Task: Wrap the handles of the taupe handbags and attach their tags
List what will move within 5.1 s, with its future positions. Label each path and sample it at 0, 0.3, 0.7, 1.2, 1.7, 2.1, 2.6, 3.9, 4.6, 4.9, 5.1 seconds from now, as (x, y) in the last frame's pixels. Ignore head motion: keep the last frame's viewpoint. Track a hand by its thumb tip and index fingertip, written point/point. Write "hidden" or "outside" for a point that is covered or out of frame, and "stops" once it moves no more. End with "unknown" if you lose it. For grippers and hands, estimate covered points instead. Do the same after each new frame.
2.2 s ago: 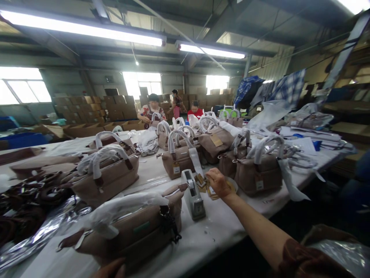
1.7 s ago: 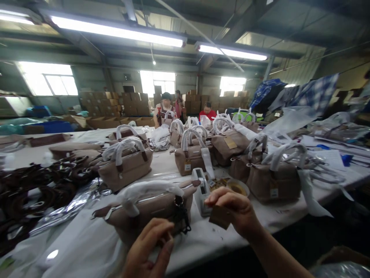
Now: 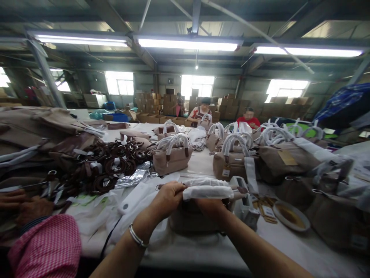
brown paper hang tag: hidden (216, 235) (215, 238) (199, 223) (195, 229) (195, 223) (195, 224) (196, 225) hidden hidden hidden
left hand: (186, 192)/(191, 197) (176, 185)/(179, 189) (186, 211)/(184, 222) (196, 214)/(198, 211) (192, 210)/(195, 216) (189, 208)/(190, 216) (187, 213)/(191, 210) (188, 210)/(191, 211) (190, 209)/(192, 210) (189, 208)/(192, 211) (190, 206)/(192, 212)
right hand: (192, 194)/(186, 191) (199, 198)/(195, 201) (197, 202)/(195, 202) (198, 208)/(193, 204) (196, 209)/(193, 206) (195, 201)/(192, 207) (192, 204)/(194, 209) (192, 201)/(196, 208) (191, 202)/(196, 209) (190, 203)/(193, 212) (192, 201)/(193, 212)

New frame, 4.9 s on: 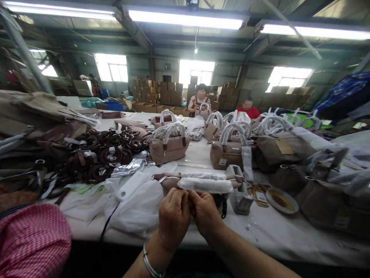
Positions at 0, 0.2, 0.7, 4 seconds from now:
taupe handbag with wrapped handles: (197, 194) (197, 193) (199, 195) (191, 169)
left hand: (185, 195)/(188, 198) (186, 193)/(188, 199) (196, 196)/(187, 166) (196, 142)/(188, 148)
right hand: (186, 190)/(189, 199) (188, 188)/(189, 199) (208, 204)/(204, 203) (159, 184)/(158, 183)

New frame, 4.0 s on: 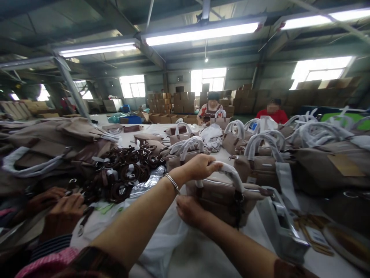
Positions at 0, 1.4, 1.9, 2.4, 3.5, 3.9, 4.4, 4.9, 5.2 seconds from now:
taupe handbag with wrapped handles: (219, 201) (232, 205) (236, 233) (246, 245) (246, 258) (248, 254) (251, 254) (246, 249) (248, 251)
narrow white wrapping strip: hidden (198, 208) (241, 197) (247, 236) (252, 194) (260, 201) (256, 194) (254, 194) (258, 197)
left hand: (223, 165)/(212, 172) (229, 171)/(216, 178) (260, 175)/(242, 184) (242, 182)/(239, 195) (250, 204)/(246, 211) (249, 193)/(245, 207) (256, 198)/(252, 208) (252, 200)/(248, 208) (256, 201)/(250, 211)
right hand: (179, 209)/(178, 209) (209, 200)/(203, 196) (241, 194)/(239, 201) (242, 194)/(240, 201) unknown

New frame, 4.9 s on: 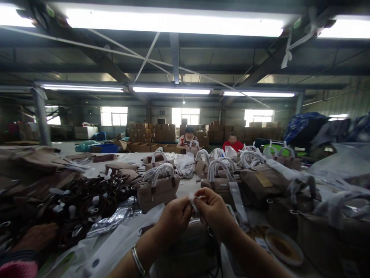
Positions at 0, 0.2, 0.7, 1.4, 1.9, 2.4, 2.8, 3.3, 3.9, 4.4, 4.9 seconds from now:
taupe handbag with wrapped handles: (186, 246) (187, 246) (188, 248) (196, 233) stops
narrow white wrapping strip: (193, 201) (195, 202) (193, 190) hidden hidden hidden hidden hidden hidden hidden hidden
leopard-print bag charm with black cord: (196, 223) (196, 223) (196, 223) (196, 223) (216, 246) (219, 251) (220, 257) (223, 255) (224, 261) (223, 260) (222, 252)
left hand: (192, 205)/(191, 213) (193, 205)/(192, 215) (192, 201)/(192, 197) (195, 245)/(199, 233) (218, 248)/(211, 241) unknown
right hand: (193, 198)/(194, 198) (194, 196)/(197, 202) (190, 176)/(193, 183) (229, 216)/(226, 219) (226, 233)/(220, 241) (225, 238)/(222, 252) (226, 241)/(226, 251) (224, 240)/(221, 239) (215, 254)/(211, 262) (227, 250)/(216, 266) (237, 235)/(233, 235)

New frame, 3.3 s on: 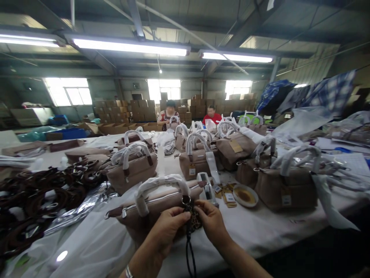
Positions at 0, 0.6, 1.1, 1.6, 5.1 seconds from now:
right hand: (194, 206)/(192, 206) (187, 220)/(184, 225) (197, 214)/(187, 228) (206, 201)/(203, 200) unknown

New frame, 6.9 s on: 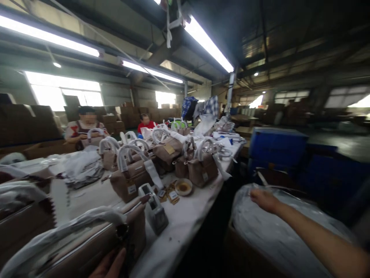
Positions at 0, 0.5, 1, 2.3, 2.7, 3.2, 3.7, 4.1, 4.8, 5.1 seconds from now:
leopard-print bag charm with black cord: hidden hidden hidden (124, 265) (122, 268) (119, 264) (118, 267) (117, 262) (119, 260) (117, 263)
white wrapping sheet: hidden (245, 176) (150, 230) (148, 270) (143, 275) outside outside outside outside outside

